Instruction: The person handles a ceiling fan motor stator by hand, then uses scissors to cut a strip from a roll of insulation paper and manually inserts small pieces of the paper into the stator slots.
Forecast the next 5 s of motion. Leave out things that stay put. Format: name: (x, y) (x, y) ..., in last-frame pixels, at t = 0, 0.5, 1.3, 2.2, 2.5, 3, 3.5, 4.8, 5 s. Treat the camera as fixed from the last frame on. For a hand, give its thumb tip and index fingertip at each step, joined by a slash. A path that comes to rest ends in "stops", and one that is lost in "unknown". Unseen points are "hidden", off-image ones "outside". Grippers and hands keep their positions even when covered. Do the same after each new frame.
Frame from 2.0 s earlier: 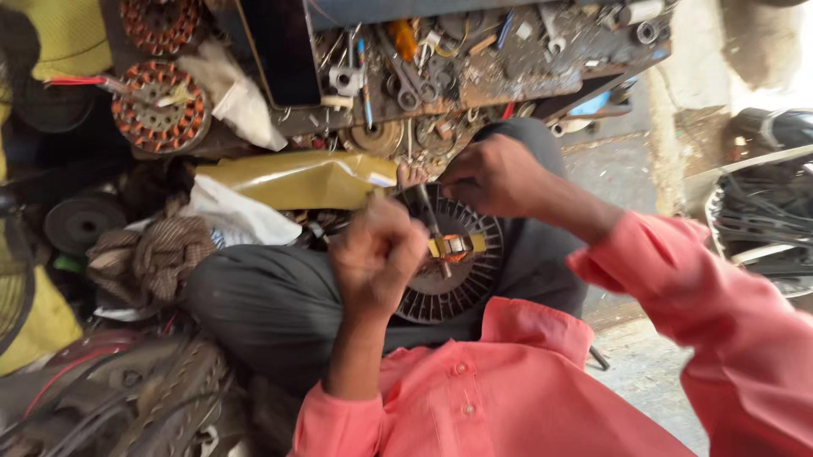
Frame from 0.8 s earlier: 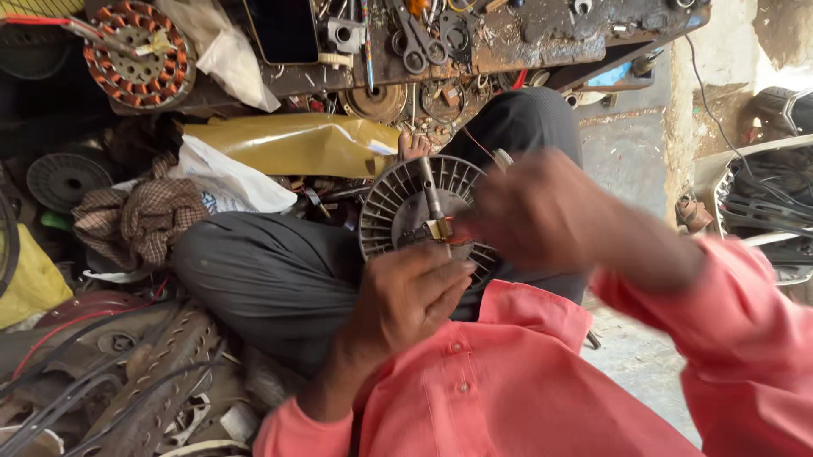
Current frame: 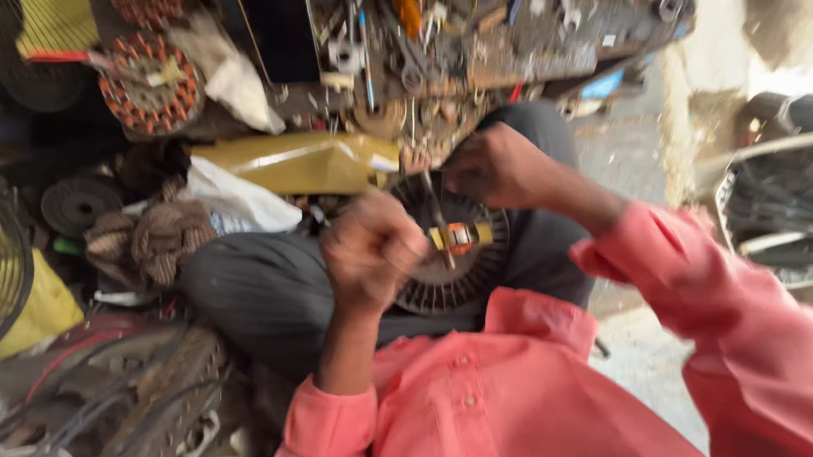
left hand: (431, 224)/(418, 234) (465, 275)/(460, 273) (452, 196)/(434, 197) (454, 246)/(441, 236) (457, 202)/(440, 200) (434, 254)/(424, 253) (419, 246)/(417, 224) (414, 247)/(389, 198) (428, 255)/(411, 230)
right hand: (464, 185)/(454, 178) (462, 231)/(457, 226) (472, 167)/(468, 158) (475, 295)/(466, 293) (476, 173)/(471, 166) (448, 189)/(444, 184) (481, 143)/(476, 152) (490, 198)/(447, 193) (465, 258)/(451, 221)

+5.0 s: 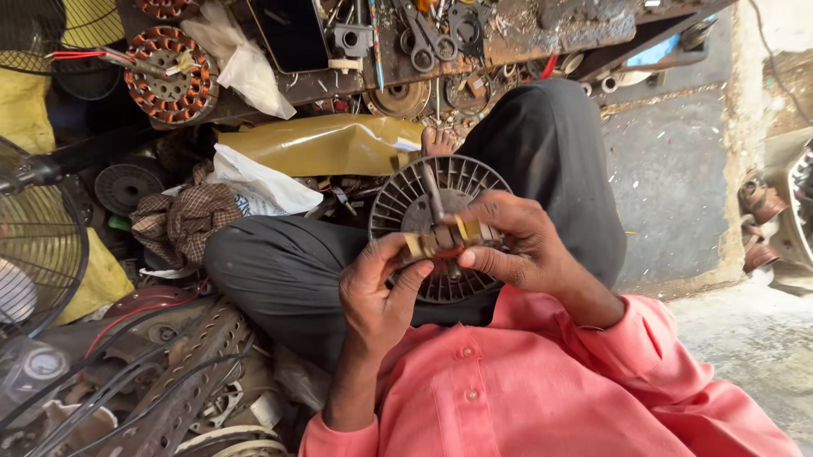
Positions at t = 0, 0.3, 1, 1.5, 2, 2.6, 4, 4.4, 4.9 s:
thin copper wire with white guide tube: hidden hidden hidden (513, 109) hidden hidden (560, 80) (524, 114) (481, 154)
left hand: (428, 259)/(412, 233) (431, 250)/(423, 231) (451, 248)/(442, 235) (447, 233)/(440, 224) (449, 175)/(441, 176) (465, 191)/(442, 191) (484, 194)/(465, 181) (445, 267)/(437, 255) (455, 263)/(443, 254)
right hand: (465, 264)/(453, 225) (470, 261)/(462, 220) (482, 252)/(476, 217) (475, 197)/(466, 186) (554, 66)/(549, 29) (503, 173)/(499, 165) (504, 189)/(495, 181) (458, 197)/(451, 190) (479, 248)/(459, 239)

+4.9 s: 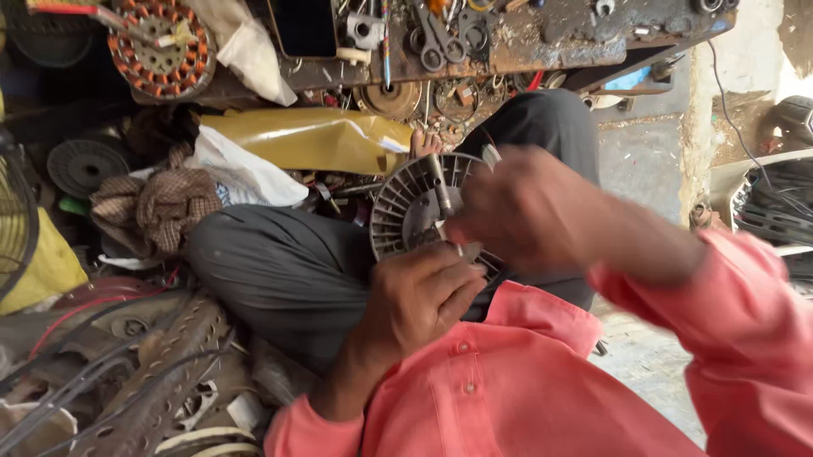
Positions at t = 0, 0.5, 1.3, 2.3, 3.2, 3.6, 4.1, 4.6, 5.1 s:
thin copper wire with white guide tube: (490, 155) hidden hidden hidden hidden (477, 127) (498, 144) (515, 131) (532, 118)
left hand: (460, 260)/(449, 251) (450, 209)/(447, 206) (452, 248)/(442, 247) (465, 220)/(449, 211) (476, 176)/(456, 176) (456, 254)/(442, 268) (462, 255)/(452, 259) (458, 230)/(451, 230) (462, 205)/(462, 195)
right hand: (483, 246)/(464, 237) (495, 301)/(488, 294) (461, 205)/(447, 197) (501, 270)/(480, 270) (493, 166)/(489, 163) (468, 222)/(454, 209) (488, 234)/(477, 229) (483, 261)/(492, 254) (491, 287)/(487, 283)

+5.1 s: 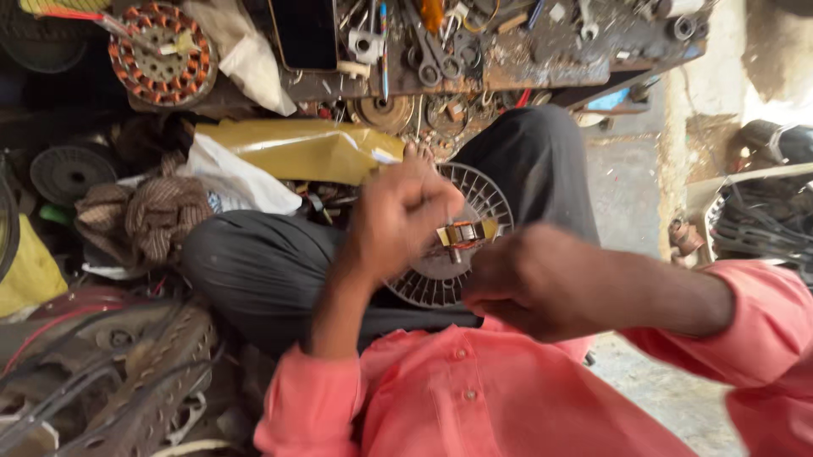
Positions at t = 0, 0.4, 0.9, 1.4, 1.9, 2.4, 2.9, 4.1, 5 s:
thin copper wire with white guide tube: (526, 135) (537, 126) hidden hidden hidden hidden (488, 163) (509, 264) (494, 195)
left hand: (460, 217)/(460, 207) (469, 219)/(452, 202) (474, 192)/(454, 179) (460, 176)/(444, 176) (449, 203)/(435, 200) (446, 229)/(430, 228) (437, 228)/(439, 221) (450, 224)/(441, 218) (449, 265)/(441, 258)
right hand: (487, 297)/(483, 293) (512, 213)/(498, 207) (499, 178)/(517, 174) (495, 192)/(484, 188) (474, 167)/(465, 167) (468, 176)/(459, 172) (485, 235)/(476, 233) (512, 323)/(508, 310) (448, 207)/(445, 199)

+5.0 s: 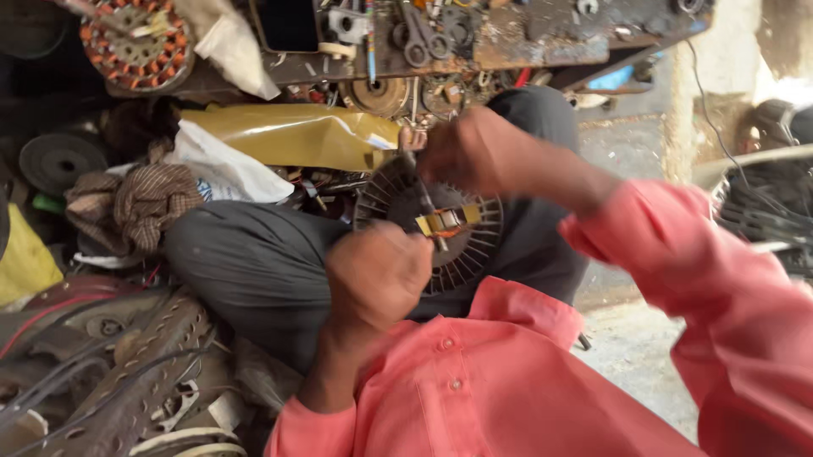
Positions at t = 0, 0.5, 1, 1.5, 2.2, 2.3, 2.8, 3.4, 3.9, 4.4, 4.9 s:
thin copper wire with white guide tube: (485, 183) (475, 140) hidden hidden (477, 166) (476, 162) (471, 143) (459, 134) (471, 141) (482, 147) (492, 153)
left hand: (437, 256)/(429, 248) (445, 258)/(430, 256) (440, 223)/(422, 216) (447, 198)/(436, 191) (443, 232)/(432, 234) (445, 244)/(428, 258) (438, 253)/(425, 236) (444, 258)/(428, 245) (431, 233)/(427, 218) (433, 201)/(425, 196) (445, 194)/(431, 186)
right hand: (437, 196)/(435, 188) (468, 228)/(454, 221) (482, 284)/(465, 280) (491, 267)/(489, 261) (471, 252)/(458, 244) (447, 195)/(435, 193) (459, 236)/(448, 227) (456, 220)/(442, 211) (470, 269)/(453, 263) (487, 270)/(471, 266) (497, 229)/(483, 221)

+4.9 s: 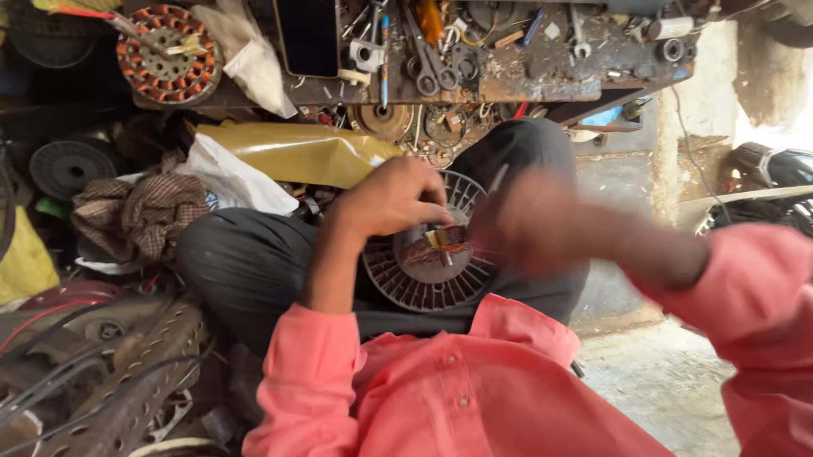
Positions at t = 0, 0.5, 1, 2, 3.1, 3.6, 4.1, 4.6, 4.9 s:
thin copper wire with white guide tube: (499, 178) hidden hidden (476, 172) hidden hidden hidden hidden hidden
left hand: (454, 214)/(441, 206) (459, 195)/(441, 190) (418, 218)/(410, 220) (447, 258)/(439, 259) (441, 220)/(443, 216) (452, 215)/(443, 207) (459, 212)/(440, 203) (437, 195)/(420, 201) (440, 217)/(435, 215)
right hand: (502, 250)/(488, 241) (478, 179)/(477, 170) (463, 179)/(456, 173) (467, 252)/(453, 242) (479, 298)/(478, 291) (499, 264)/(489, 253) (491, 206)/(478, 205) (467, 183)/(460, 178) (482, 302)/(476, 289)

